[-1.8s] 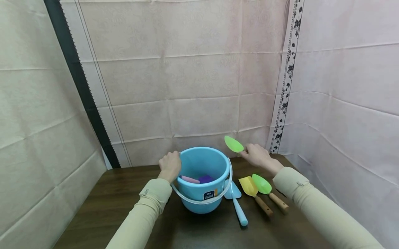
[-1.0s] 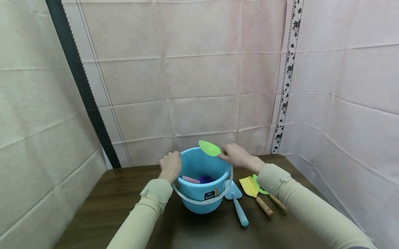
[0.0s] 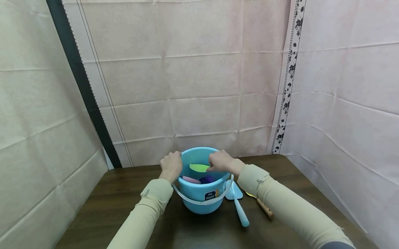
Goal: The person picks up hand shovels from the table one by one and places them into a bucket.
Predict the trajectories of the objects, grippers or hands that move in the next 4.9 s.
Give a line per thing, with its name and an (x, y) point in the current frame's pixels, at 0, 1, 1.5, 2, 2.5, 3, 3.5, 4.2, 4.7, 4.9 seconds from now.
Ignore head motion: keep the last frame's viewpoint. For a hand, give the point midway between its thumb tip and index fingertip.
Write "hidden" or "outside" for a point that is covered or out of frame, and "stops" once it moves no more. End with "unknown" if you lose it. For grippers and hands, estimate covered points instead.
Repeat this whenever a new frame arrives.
green shovel with wooden handle: (202, 169) (203, 177) (205, 178) stops
right hand: (210, 169) (207, 175) (207, 176) (207, 176) (206, 167) (233, 149) (258, 174) (269, 193) (272, 197) (272, 197)

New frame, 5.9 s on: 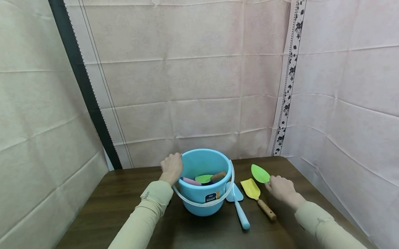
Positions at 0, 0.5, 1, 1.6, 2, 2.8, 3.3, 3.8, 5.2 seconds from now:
green shovel with wooden handle: (262, 176) (258, 170) (255, 166) (252, 163) (251, 160) (239, 152) (225, 148) (210, 159) (199, 176)
right hand: (270, 186) (266, 179) (263, 176) (260, 172) (259, 169) (247, 160) (233, 156) (220, 164) (204, 176)

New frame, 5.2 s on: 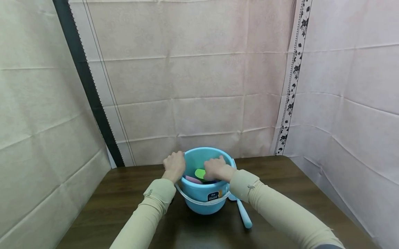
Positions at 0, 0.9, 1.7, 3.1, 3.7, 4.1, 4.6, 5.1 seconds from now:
yellow shovel with wooden handle: (255, 191) (255, 191) (255, 191) (253, 186) (251, 176) (247, 169) (245, 163) (241, 154)
right hand: (206, 175) (206, 170) (249, 169) (257, 198) (254, 188) (252, 181) (251, 174) (247, 166)

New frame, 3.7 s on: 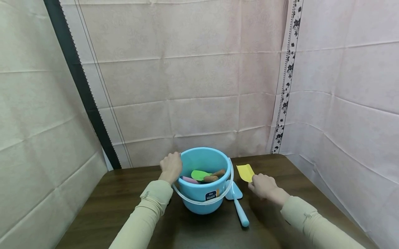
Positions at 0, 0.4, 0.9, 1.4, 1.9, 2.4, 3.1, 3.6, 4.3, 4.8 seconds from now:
yellow shovel with wooden handle: (247, 175) (244, 168) (242, 162) (237, 153) (222, 151) (207, 157) (196, 167) (194, 166) (192, 171) (197, 173)
right hand: (251, 187) (249, 180) (248, 173) (244, 164) (229, 162) (211, 166) (199, 172) (198, 174) (192, 178) (197, 168)

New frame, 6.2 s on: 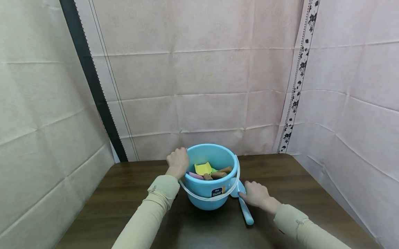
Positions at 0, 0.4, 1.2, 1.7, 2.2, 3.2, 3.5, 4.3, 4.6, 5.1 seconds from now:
light blue plastic shovel: (241, 198) (241, 196) (247, 179) (246, 167) (244, 150) (214, 155) (210, 159) (205, 165) stops
right hand: (242, 193) (241, 206) (248, 187) (249, 176) (248, 159) (223, 159) (221, 163) (215, 166) stops

